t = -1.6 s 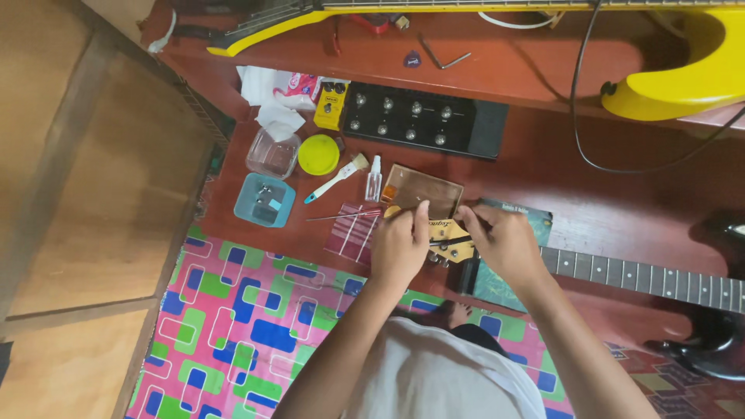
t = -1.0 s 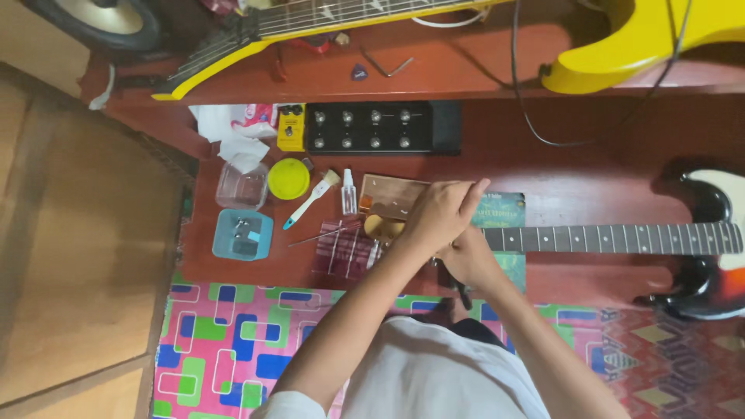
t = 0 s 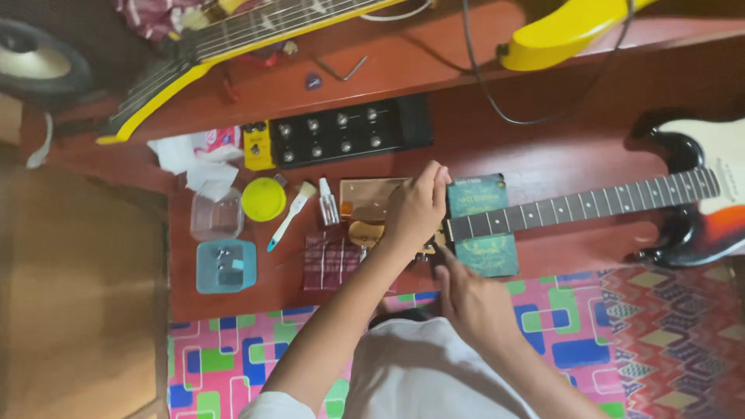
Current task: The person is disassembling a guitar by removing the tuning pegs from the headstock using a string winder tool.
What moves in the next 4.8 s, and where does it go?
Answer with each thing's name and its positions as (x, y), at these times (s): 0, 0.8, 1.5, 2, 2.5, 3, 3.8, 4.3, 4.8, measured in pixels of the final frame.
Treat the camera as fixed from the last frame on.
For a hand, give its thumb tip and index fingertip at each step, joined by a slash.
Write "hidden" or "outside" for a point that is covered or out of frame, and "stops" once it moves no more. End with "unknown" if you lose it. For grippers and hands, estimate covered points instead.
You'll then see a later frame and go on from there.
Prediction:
black Y-shaped socket wrench: (438, 249) (411, 236) (423, 287) (333, 278) (339, 300) (322, 301) (305, 259) stops
left hand: (441, 171)/(444, 184) (386, 238)/(386, 249) (488, 211)/(489, 218) (319, 188)/(342, 203) (314, 219)/(335, 232) (276, 237)/(296, 248) (222, 263)/(230, 260) (249, 273)/(250, 272) (391, 267)/(394, 260)
right hand: (440, 273)/(442, 247) (393, 211)/(400, 202) (409, 308)/(426, 265) (419, 254)/(420, 249) (411, 252)/(416, 245) (320, 310)/(314, 303) (318, 268)/(322, 265) (290, 286)/(281, 252) (394, 276)/(382, 257)

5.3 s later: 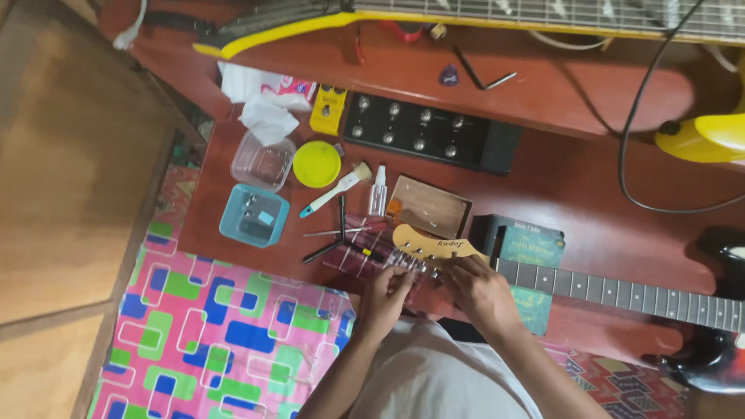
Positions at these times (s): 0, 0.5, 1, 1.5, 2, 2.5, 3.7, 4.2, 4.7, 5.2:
black Y-shaped socket wrench: (342, 240) (342, 240) (344, 240) (346, 239) (346, 240) (346, 240) (386, 234) (425, 251) (470, 265) (470, 269)
left hand: (410, 277)/(411, 275) (396, 267)/(398, 268) (343, 250)/(339, 240) (344, 249)/(341, 236) (344, 248)/(341, 236) (343, 248)/(339, 237) (379, 245)/(380, 230) (412, 258)/(423, 248) (449, 263)/(463, 267) (479, 247)/(449, 260)
right hand: (440, 276)/(440, 274) (439, 268)/(446, 266) (439, 262)/(447, 266) (436, 268)/(444, 263) (455, 275)/(465, 274) (455, 275)/(467, 274) (455, 274)/(459, 271) (475, 281)/(478, 264) (462, 278)/(465, 271) (484, 285)/(478, 272)

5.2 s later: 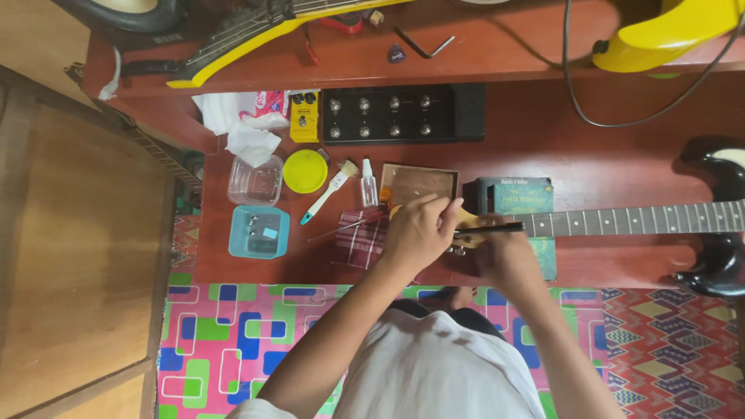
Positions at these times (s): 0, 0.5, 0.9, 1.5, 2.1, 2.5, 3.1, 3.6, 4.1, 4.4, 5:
black Y-shaped socket wrench: (463, 230) (468, 234) (478, 264) (467, 239) (477, 247) (472, 226) (483, 240) (523, 242) (569, 258) (565, 259) (530, 249)
left hand: (463, 205)/(441, 225) (484, 176)/(473, 195) (533, 169)/(523, 185) (450, 224)/(452, 228) (542, 179)/(535, 190) (462, 234)/(457, 233) (478, 169)/(480, 173) (496, 179)/(502, 182) (455, 241)/(457, 238) (457, 240)/(456, 237) (457, 234)/(475, 223)
right hand: (483, 245)/(474, 234) (482, 248)/(483, 246) (473, 236)/(477, 219) (477, 210)/(483, 206) (487, 250)/(501, 236) (459, 231)/(477, 199) (490, 252)/(493, 253) (539, 274)/(524, 260) (580, 298)/(563, 279) (578, 299)/(561, 278) (550, 288)/(531, 267)

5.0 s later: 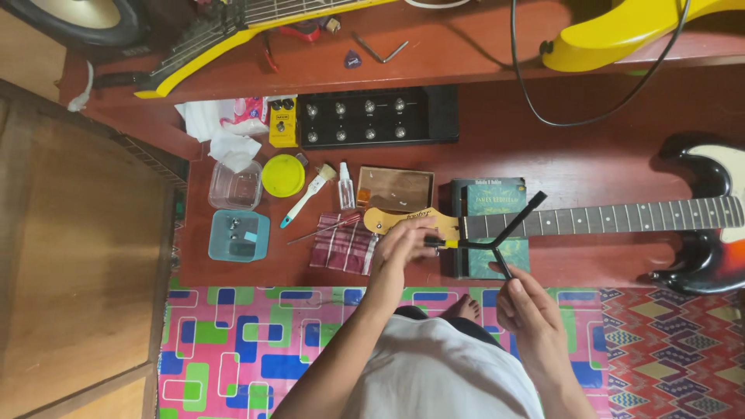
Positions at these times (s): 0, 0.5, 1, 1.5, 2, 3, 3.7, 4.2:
black Y-shaped socket wrench: (494, 246) (438, 258) (419, 261) (445, 231) (450, 221) (468, 229) stops
left hand: (414, 231)/(436, 220) (415, 239)/(446, 227) (409, 244)/(426, 244) (455, 208)/(452, 220) (456, 205)/(446, 221) (414, 233)/(418, 229) (367, 224)/(384, 218) (393, 224)/(401, 199)
right hand: (513, 284)/(496, 263) (457, 290)/(453, 264) (434, 278)/(432, 258) (453, 237)/(444, 228) (458, 244)/(462, 241) (453, 244)/(448, 237) (442, 237)/(454, 241) (439, 241)/(450, 239)

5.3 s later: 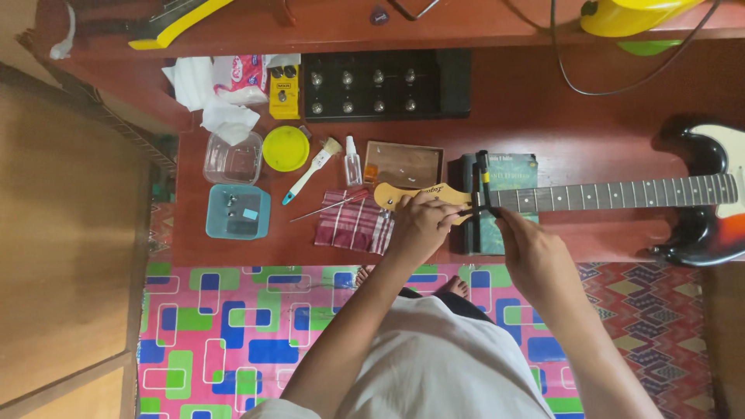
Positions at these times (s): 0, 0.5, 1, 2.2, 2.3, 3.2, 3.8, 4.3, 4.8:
black Y-shaped socket wrench: (487, 207) (472, 213) (477, 221) (493, 213) (489, 209) (479, 210) (482, 186) (474, 201) (478, 216)
left hand: (455, 215)/(458, 214) (447, 219)/(447, 216) (497, 147)/(513, 147) (514, 141)/(525, 137) (487, 154)/(491, 153) (456, 193)/(457, 187) (472, 175)/(454, 174) (457, 176)/(455, 188) (521, 143)/(502, 165)
right hand: (497, 225)/(494, 215) (479, 230)/(476, 218) (470, 238)/(473, 246) (500, 234)/(494, 217) (498, 230)/(490, 219) (492, 214)/(484, 213) (462, 182)/(456, 190) (476, 175)/(487, 181) (479, 241)/(483, 232)

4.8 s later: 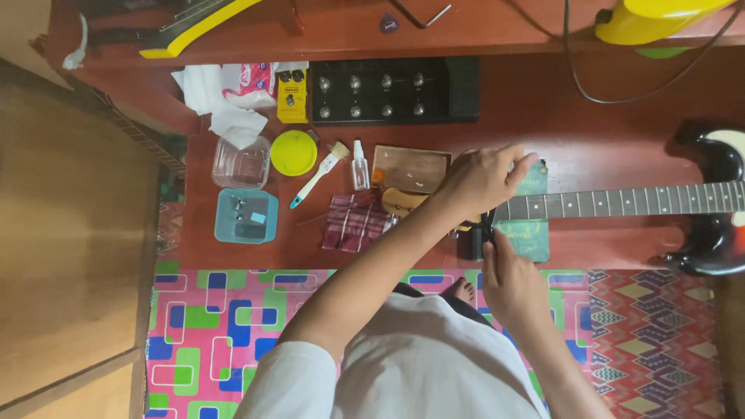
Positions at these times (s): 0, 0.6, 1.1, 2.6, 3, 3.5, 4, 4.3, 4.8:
black Y-shaped socket wrench: (487, 223) (506, 225) (497, 227) (496, 224) (472, 218) (456, 209) (461, 217) (464, 209) (482, 222)
left hand: (532, 151)/(512, 173) (423, 207)/(428, 210) (439, 218)/(444, 223) (440, 218)/(442, 218) (398, 216)/(414, 211) (442, 225)/(442, 226) (446, 220)/(454, 222) (419, 184)/(431, 175) (448, 219)/(460, 204)
right hand: (487, 248)/(491, 238) (510, 248)/(500, 255) (497, 249)/(491, 235) (504, 247)/(490, 229) (467, 242)/(473, 209) (448, 220)/(450, 198) (457, 170)/(465, 158) (484, 198)/(485, 197) (500, 202)/(494, 201)

